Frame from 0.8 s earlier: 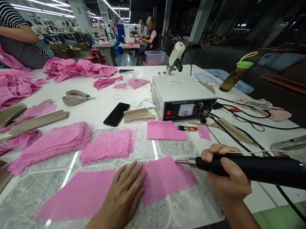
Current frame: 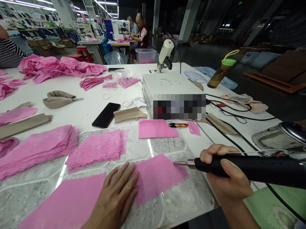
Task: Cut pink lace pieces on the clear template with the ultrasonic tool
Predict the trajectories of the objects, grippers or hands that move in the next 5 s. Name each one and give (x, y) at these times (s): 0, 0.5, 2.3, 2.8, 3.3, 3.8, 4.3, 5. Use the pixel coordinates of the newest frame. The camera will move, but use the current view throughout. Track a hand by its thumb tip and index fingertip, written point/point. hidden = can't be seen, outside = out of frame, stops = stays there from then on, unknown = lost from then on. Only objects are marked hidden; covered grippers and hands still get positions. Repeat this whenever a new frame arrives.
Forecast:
black handheld ultrasonic tool: (253, 169) (273, 178) hidden hidden hidden hidden hidden hidden
pink layered lace panel: (158, 176) (158, 176) (158, 176) (119, 191) (94, 197) (72, 214) (71, 206) (32, 155)
pink layered lace panel: (69, 205) (69, 205) (69, 205) (69, 205) (69, 205) (68, 209) (67, 212) (33, 157)
right hand: (223, 159)/(221, 156) (239, 166)/(236, 163) unknown

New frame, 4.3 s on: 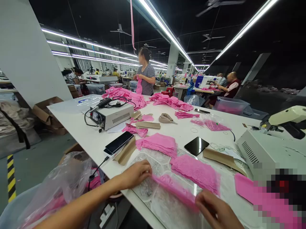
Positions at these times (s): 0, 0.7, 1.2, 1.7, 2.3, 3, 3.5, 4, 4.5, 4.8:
pink layered lace panel: (175, 189) (160, 139) stops
pink layered lace panel: (173, 191) (161, 141) hidden hidden hidden hidden hidden hidden hidden hidden
thin pink lace piece: hidden hidden hidden hidden hidden hidden (193, 166) (183, 185) (183, 195) (182, 189)
left hand: (151, 173)/(151, 176) (152, 140)/(153, 142) (182, 167)/(180, 170) (182, 172)/(182, 170) (193, 176)/(190, 171) (191, 170)/(189, 165) (180, 162)/(178, 158) (157, 182)/(162, 184) (171, 202)/(181, 196) (175, 198)/(182, 195)

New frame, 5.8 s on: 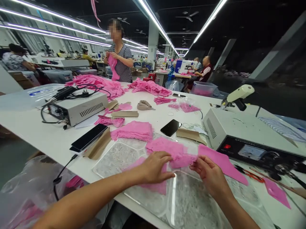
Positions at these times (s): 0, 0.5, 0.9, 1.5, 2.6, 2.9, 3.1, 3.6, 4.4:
thin pink lace piece: (179, 160) (199, 179) (202, 189) (203, 192) (204, 191) (204, 192) (204, 192) (203, 193) (201, 192)
left hand: (172, 176)/(172, 160) (190, 185)/(190, 181) (196, 207)/(202, 201) (202, 213)/(205, 214) (223, 223)/(233, 228) (221, 223)/(231, 227) (219, 222)/(230, 228) (218, 222)/(229, 228) (241, 227)/(239, 227)
right hand: (195, 158)/(193, 161) (217, 194)/(215, 191) (222, 211)/(218, 205) (223, 211)/(214, 208) (245, 222)/(242, 227) (244, 219)/(243, 227) (246, 216)/outside (245, 222)/outside (250, 221)/outside

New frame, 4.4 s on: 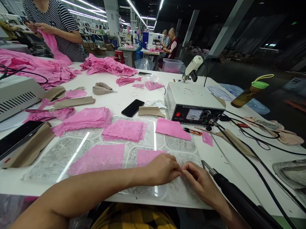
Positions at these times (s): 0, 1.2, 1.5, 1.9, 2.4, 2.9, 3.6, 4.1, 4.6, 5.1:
thin pink lace piece: (153, 160) (160, 167) (156, 165) (152, 165) (152, 167) (158, 171) stops
plain pink fabric piece: hidden hidden hidden hidden hidden (172, 131) (168, 127) (169, 127) (167, 126) (159, 163)
left hand: (179, 174)/(179, 174) (152, 173)/(155, 175) (150, 181)/(152, 181) (149, 182)/(152, 180) (148, 183)/(152, 181) (139, 191)/(147, 174) (162, 133)/(162, 129) (165, 129)/(165, 125) unknown
right hand: (183, 168)/(184, 177) (175, 175)/(171, 179) (158, 176)/(154, 181) (156, 174)/(156, 182) (164, 184)/(170, 193) (178, 178)/(177, 180) (172, 134)/(171, 135) (174, 133)/(172, 135) (173, 131)/(171, 132) (180, 172)/(172, 171)

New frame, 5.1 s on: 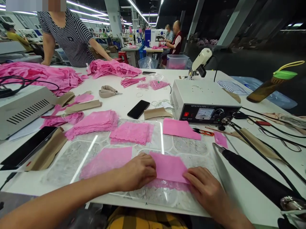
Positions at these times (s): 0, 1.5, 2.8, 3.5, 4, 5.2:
thin pink lace piece: (108, 161) (108, 161) (108, 161) (108, 161) (107, 169) (92, 163)
plain pink fabric piece: (168, 167) (172, 173) (168, 167) (152, 179) stops
left hand: (156, 176)/(155, 181) (155, 178)/(154, 183) (187, 185)/(188, 190) (124, 152)/(122, 158) (100, 168)/(103, 169) (110, 174)/(120, 168)
right hand: (192, 178)/(183, 177) (199, 186)/(198, 192) (201, 184)/(200, 192) (162, 170)/(160, 171) (142, 154)/(143, 158) (181, 165)/(183, 167)

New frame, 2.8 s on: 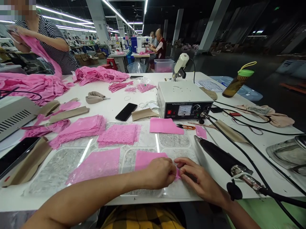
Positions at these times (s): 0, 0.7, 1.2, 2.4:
thin pink lace piece: (97, 166) (97, 166) (93, 170) (77, 166)
plain pink fabric piece: (153, 162) (135, 173) stops
left hand: (172, 176)/(173, 181) (110, 153)/(109, 159) (87, 172)/(91, 173) (97, 176)/(107, 169)
right hand: (183, 173)/(182, 180) (147, 165)/(145, 167) (130, 154)/(131, 158) (165, 158)/(167, 160)

